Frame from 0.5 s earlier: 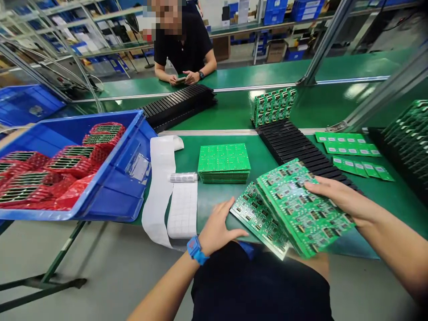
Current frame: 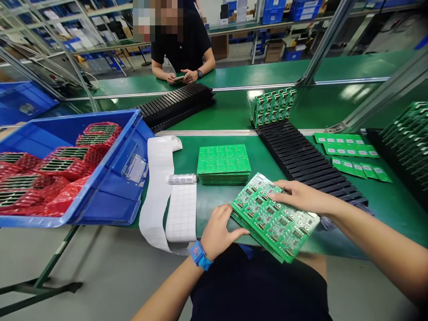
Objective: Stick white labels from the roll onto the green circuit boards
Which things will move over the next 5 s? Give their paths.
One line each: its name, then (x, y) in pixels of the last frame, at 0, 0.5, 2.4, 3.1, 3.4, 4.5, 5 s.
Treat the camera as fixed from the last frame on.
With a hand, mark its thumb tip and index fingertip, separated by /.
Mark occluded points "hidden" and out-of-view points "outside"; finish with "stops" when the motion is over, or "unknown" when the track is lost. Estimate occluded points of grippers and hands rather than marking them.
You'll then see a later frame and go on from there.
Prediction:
stack of green circuit boards: (276, 217) (276, 220) (257, 205) (273, 229) (270, 229) (263, 230) (238, 219)
green circuit board panel with components: (257, 234) (264, 239) hidden hidden hidden hidden hidden
green circuit board panel: hidden hidden hidden hidden hidden (269, 227) (275, 235)
left hand: (251, 232)/(241, 206) (243, 230)/(247, 222) (259, 228)/(237, 192) (248, 238)/(258, 228) (226, 236)/(230, 251) (251, 256)/(238, 207) (250, 254)/(237, 208)
right hand: (269, 197)/(261, 192) (278, 205)/(265, 198) (270, 221)/(276, 185) (269, 215)/(258, 211) (264, 217)/(250, 198) (294, 256)/(275, 230) (287, 211)/(275, 204)

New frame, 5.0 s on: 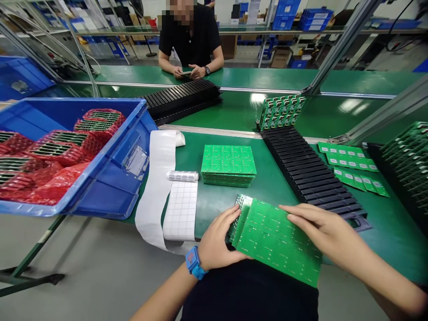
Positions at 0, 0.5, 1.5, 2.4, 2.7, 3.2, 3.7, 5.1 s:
stack of green circuit boards: (241, 221) (246, 224) (261, 229) (263, 239) (263, 234) (272, 233) (264, 226) (247, 227)
green circuit board panel: hidden (262, 232) (326, 187) (326, 187) (326, 187) (326, 187) hidden hidden
green circuit board panel: hidden hidden hidden (311, 203) (272, 235) (298, 201) (333, 184) (333, 184)
left hand: (251, 258)/(241, 210) (250, 254)/(241, 210) (253, 259)/(246, 216) (253, 257)/(243, 218) (252, 250)/(242, 216) (244, 241)/(245, 217) (249, 244)/(246, 219) (249, 246)/(235, 209)
right hand: (293, 217)/(280, 209) (272, 264)/(267, 215) (271, 256)/(266, 221) (339, 196)/(323, 186) (277, 219)/(269, 203) (299, 232)/(300, 187) (282, 243)/(276, 211) (268, 255)/(260, 207)

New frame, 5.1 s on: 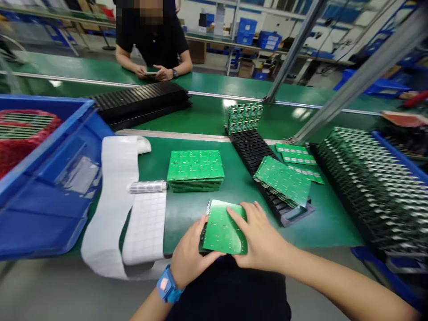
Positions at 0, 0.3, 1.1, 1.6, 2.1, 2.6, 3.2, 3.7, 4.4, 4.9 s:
stack of green circuit boards: (217, 232) (236, 230) (231, 226) (214, 224) (216, 221) (233, 229) (285, 178) stops
green circuit board panel: (225, 228) (275, 171) (283, 178) (283, 178) (283, 178) hidden hidden hidden hidden hidden
green circuit board panel: hidden hidden hidden (240, 230) (224, 225) (281, 169) (287, 171) (287, 171) hidden hidden
green circuit board panel: hidden hidden hidden hidden hidden hidden (232, 228) (232, 231) (289, 158) hidden
left hand: (221, 250)/(205, 216) (222, 251)/(217, 222) (222, 253)/(208, 216) (221, 255)/(204, 216) (219, 249)/(205, 216) (219, 250)/(221, 238) (221, 252)/(207, 212) (222, 256)/(206, 211) (228, 239)/(223, 214) (287, 184)/(277, 185)
right hand: (239, 255)/(229, 210) (273, 198)/(277, 163) (241, 242)/(231, 226) (253, 203)/(245, 202) (238, 255)/(228, 215) (282, 188)/(282, 158) (260, 224)/(246, 213) (239, 215)/(231, 204) (289, 191)/(290, 154) (293, 162)/(285, 167)

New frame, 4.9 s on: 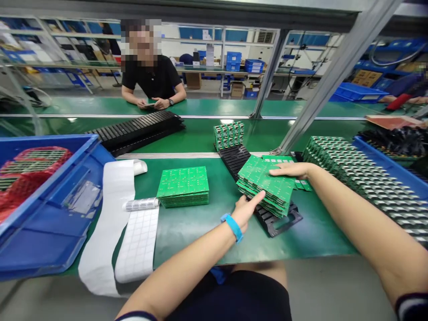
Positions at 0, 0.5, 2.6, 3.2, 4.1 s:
stack of green circuit boards: (266, 185) (257, 205) (235, 233) (244, 197) (246, 198)
stack of green circuit boards: (183, 185) (183, 185) (183, 185) (183, 193) (184, 209)
left hand: (263, 192)/(260, 194) (250, 226)/(226, 187) (185, 233)/(188, 223) unknown
right hand: (269, 171)/(266, 176) (261, 208)/(257, 199) (232, 232)/(236, 221) (241, 194)/(243, 196) (215, 214)/(210, 208)

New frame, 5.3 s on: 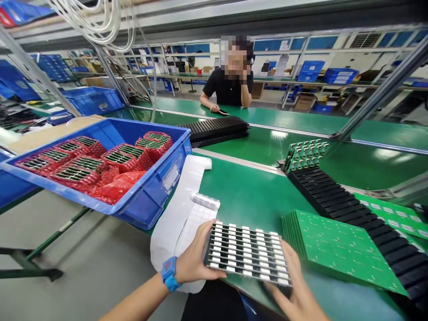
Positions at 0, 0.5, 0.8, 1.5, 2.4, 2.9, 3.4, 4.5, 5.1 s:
stack of green circuit boards: (338, 250) (338, 250) (338, 250) (347, 247) (391, 297) (371, 288) stops
stack of green circuit boards: (247, 252) (249, 234) (262, 225) (277, 224) (279, 242) (279, 253) stops
strip of white labels: (184, 218) (184, 218) (184, 218) (184, 218) (184, 218) (189, 227) (191, 276) (196, 236) (198, 231)
left hand: (223, 277)/(215, 220) (233, 225)/(233, 211) (247, 216)/(243, 212) (260, 213)/(256, 210) unknown
right hand: (270, 281)/(278, 242) (278, 262)/(273, 237) (414, 263)/(399, 244) (373, 246)/(349, 229) outside/(338, 286) unknown

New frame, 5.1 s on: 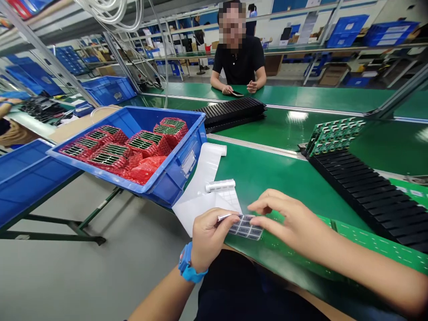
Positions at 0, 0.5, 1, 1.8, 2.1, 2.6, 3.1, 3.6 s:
strip of white labels: (217, 210) (216, 211) (214, 212) (222, 217) (227, 219) (228, 222) (235, 219) (236, 220)
left hand: (235, 215)/(239, 217) (263, 281)/(259, 278) (270, 274)/(262, 270) (257, 241)/(270, 241) (252, 233)/(259, 253) (273, 258)/(273, 271) (272, 256)/(268, 272) (270, 251)/(279, 254)
right hand: (253, 221)/(247, 215) (269, 199)/(275, 208) (268, 200)/(270, 203) (282, 208)/(276, 205) (262, 239)/(265, 244) (295, 209)/(302, 215) (313, 207)/(310, 202) (313, 215)/(309, 213)

